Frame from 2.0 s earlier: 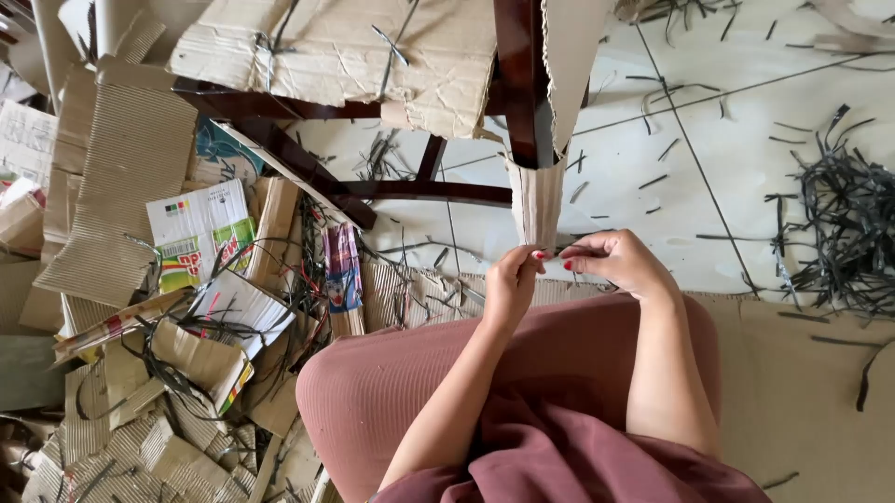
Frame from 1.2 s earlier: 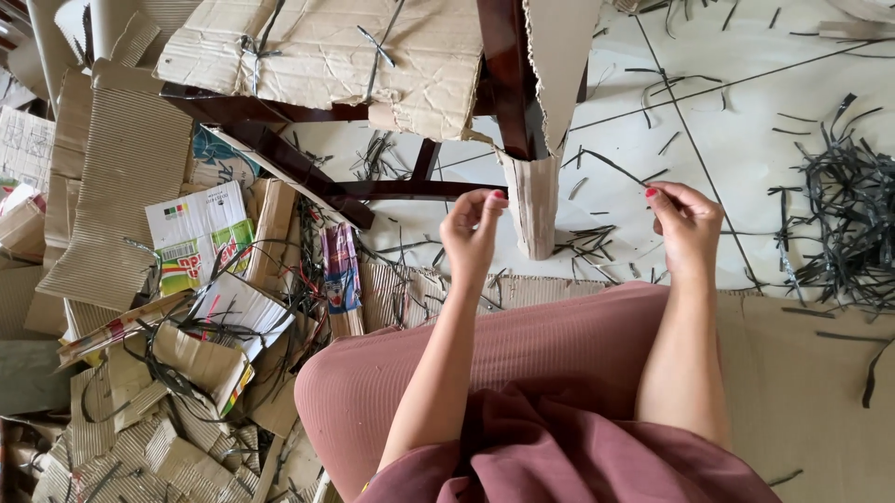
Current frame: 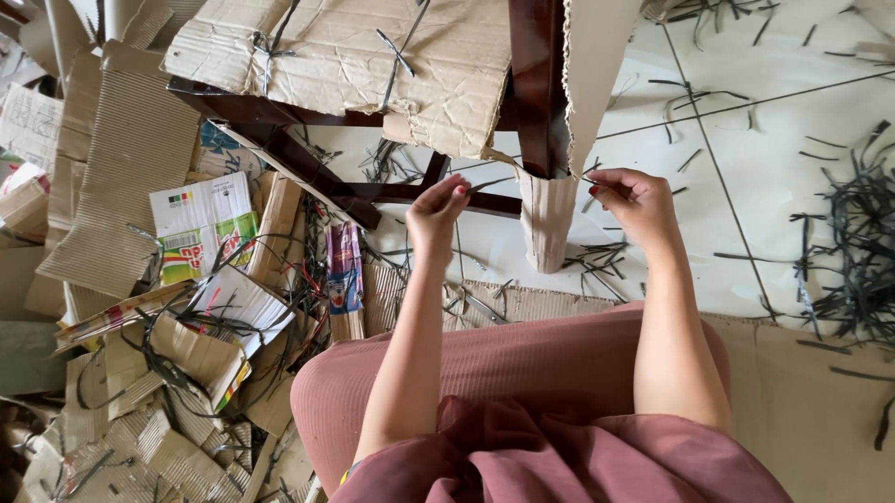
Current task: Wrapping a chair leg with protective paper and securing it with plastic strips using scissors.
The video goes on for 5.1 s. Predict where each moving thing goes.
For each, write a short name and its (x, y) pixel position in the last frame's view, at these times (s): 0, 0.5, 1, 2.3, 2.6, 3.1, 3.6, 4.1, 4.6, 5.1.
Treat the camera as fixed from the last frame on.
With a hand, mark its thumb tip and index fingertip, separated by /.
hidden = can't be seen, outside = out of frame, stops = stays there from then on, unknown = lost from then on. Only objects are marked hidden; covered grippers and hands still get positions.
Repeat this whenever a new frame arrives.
black plastic strip: (515, 177) (544, 222) (552, 197) (551, 194) (544, 197) (536, 206) (542, 213) (545, 202) (563, 195) (553, 207)
left hand: (464, 190)/(458, 177) (535, 256)/(539, 244) (566, 212)/(566, 212) (551, 205)/(543, 216) (539, 215)/(535, 207) (540, 222)/(515, 204) (540, 227)/(551, 228) (516, 225)/(529, 233) (552, 203)/(558, 208) (555, 213)/(565, 202)
right hand: (597, 192)/(591, 176) (574, 219)/(564, 211) (569, 216)/(570, 202) (555, 211)/(549, 216) (556, 195)/(559, 198) (555, 222)/(553, 228) (560, 208)/(554, 214) (593, 170)/(588, 173) (589, 196)/(594, 202) (544, 213)/(559, 215)

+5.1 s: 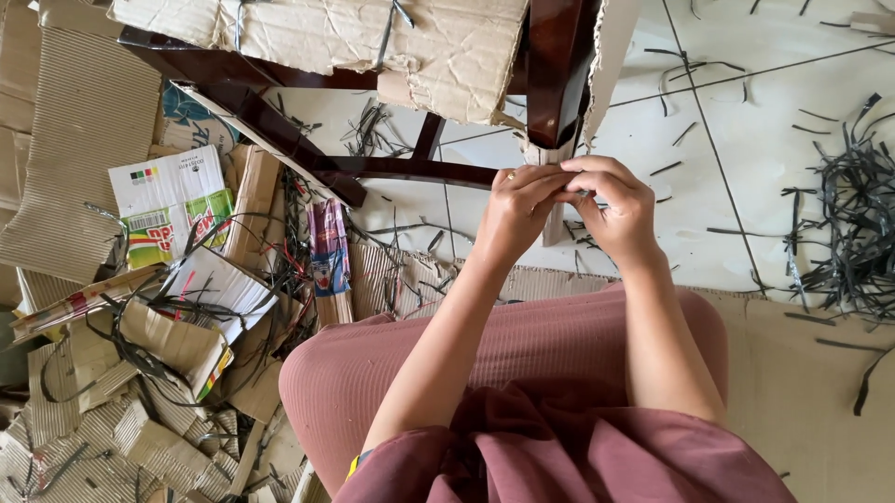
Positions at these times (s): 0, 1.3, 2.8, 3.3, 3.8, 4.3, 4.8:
black plastic strip: (562, 182) (557, 170) (554, 175) (538, 164) stops
black-handled scissors: hidden hidden hidden (469, 321) (469, 321) (484, 287) (449, 251)
left hand: (562, 188)/(573, 177) (556, 173)/(562, 145) (532, 198)/(519, 206) (428, 261)/(421, 260) (454, 272)/(441, 268) (461, 271)/(450, 272) (453, 244)/(452, 234)
right hand: (553, 187)/(568, 190) (574, 179)/(562, 183) (583, 149)/(586, 159) (619, 191)/(593, 200) (538, 223)/(541, 245) (482, 287)/(489, 281) (465, 257)/(466, 245)

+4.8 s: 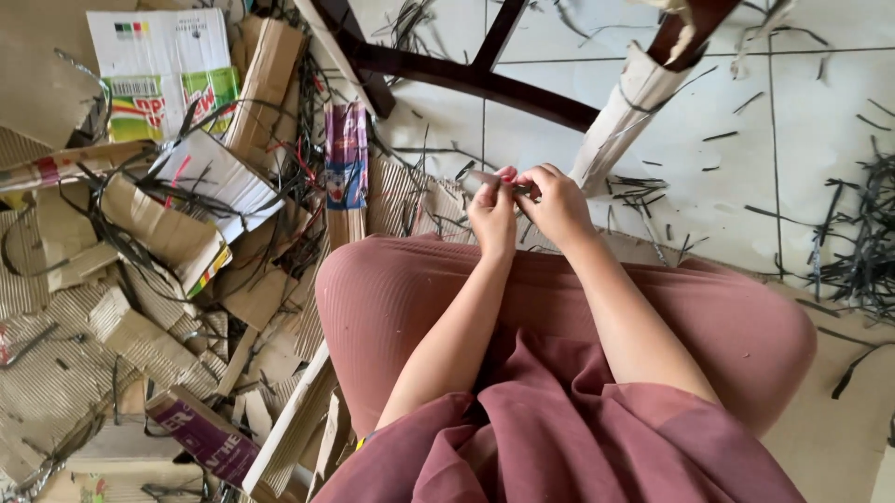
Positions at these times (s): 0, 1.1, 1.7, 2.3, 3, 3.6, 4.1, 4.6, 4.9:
black plastic strip: (447, 149) (447, 149) (447, 149) (447, 149) (447, 149) (447, 149) (467, 164) (581, 207) (579, 176)
black-handled scissors: (509, 183) (767, 175) (718, 174) (700, 229) (669, 202) (575, 226) (573, 243) stops
left hand: (507, 177)/(507, 166) (639, 143)/(631, 126) (691, 121)/(675, 99) (619, 132)/(632, 131) (581, 150)/(593, 153) (476, 194)/(461, 171) (507, 193)/(508, 191) (591, 191)/(589, 181) (547, 150)/(547, 152)
right hand: (516, 194)/(520, 182) (706, 190)/(730, 192) (700, 210)/(713, 207) (717, 276)/(705, 275) (701, 237)/(680, 253) (576, 251)/(600, 244) (565, 267)/(575, 261) (554, 224)/(569, 196) (622, 191)/(620, 190)

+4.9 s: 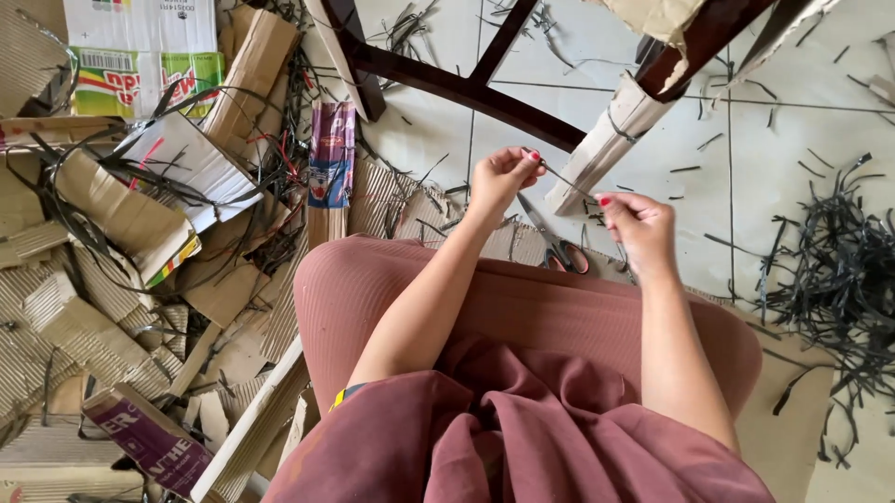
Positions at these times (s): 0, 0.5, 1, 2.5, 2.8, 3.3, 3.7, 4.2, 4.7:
black plastic strip: (565, 180) (591, 180) (704, 174) (566, 150) (601, 181) (588, 181) (603, 175) (595, 178) (592, 167)
left hand: (536, 154)/(534, 156) (556, 155)/(555, 148) (550, 166)/(556, 161) (531, 153)/(540, 156) (592, 192)/(586, 195) (586, 181)/(587, 180) (588, 185)/(600, 179) (587, 182)/(591, 173) (582, 170)/(589, 143)
right hand: (603, 197)/(601, 196) (639, 196)/(635, 200) (738, 208)/(730, 203) (626, 167)/(621, 164) (611, 184)/(611, 178) (578, 182)/(574, 185) (590, 192)/(597, 192) (594, 179)/(602, 180) (597, 182)/(591, 188)

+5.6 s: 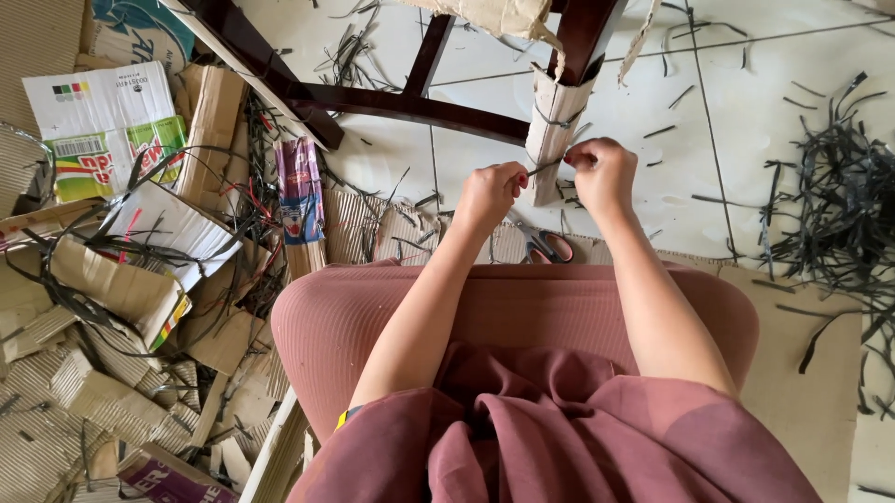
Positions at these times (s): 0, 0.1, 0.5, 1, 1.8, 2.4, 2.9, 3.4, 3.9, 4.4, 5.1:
left hand: (516, 180)/(526, 185) (516, 181)/(523, 190) (554, 180)/(557, 185) (550, 168)/(546, 167) (537, 179)/(533, 136) (536, 178)/(527, 137) (543, 172)/(543, 176) (525, 171)/(533, 175) (524, 174)/(531, 177) (526, 179)/(533, 186) (535, 184)/(536, 180)
right hand: (570, 152)/(569, 157) (572, 153)/(568, 154) (578, 160)/(573, 160) (564, 168)/(564, 181) (548, 167)/(550, 174) (542, 168)/(545, 169) (552, 180)/(546, 178) (563, 171)/(562, 165) (575, 164)/(593, 163) (532, 209)/(540, 201) (536, 248)/(548, 231)

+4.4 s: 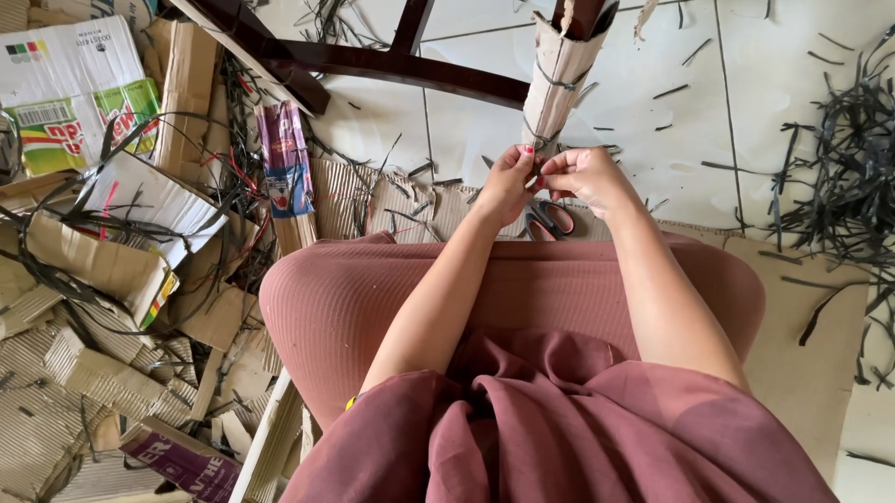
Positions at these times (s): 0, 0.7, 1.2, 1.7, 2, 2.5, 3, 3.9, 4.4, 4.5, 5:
black-handled scissors: (538, 212) (538, 213) (622, 198) (585, 179) (589, 178) (575, 177) (571, 178) (523, 210) (502, 207) (499, 205) (494, 211)
thin black plastic strip: hidden hidden hidden hidden hidden hidden hidden hidden (388, 158) (388, 142) (452, 157)
left hand: (529, 146)/(536, 154) (538, 152)/(539, 147) (527, 159)/(537, 162) (530, 163)/(537, 160) (532, 162)/(541, 158) (528, 171)/(538, 168) (528, 173)/(536, 167) (424, 184)/(418, 152) (398, 178)/(399, 165) (399, 166)/(407, 161) (441, 145)/(445, 131)
right hand: (535, 181)/(543, 171) (537, 220)/(551, 201) (635, 216)/(628, 220) (590, 207)/(603, 211) (592, 200)/(609, 210) (596, 207)/(603, 215) (595, 213)/(601, 216) (548, 239)/(554, 230) (518, 234)/(521, 226) (516, 233)/(521, 224) (489, 197)/(486, 175)

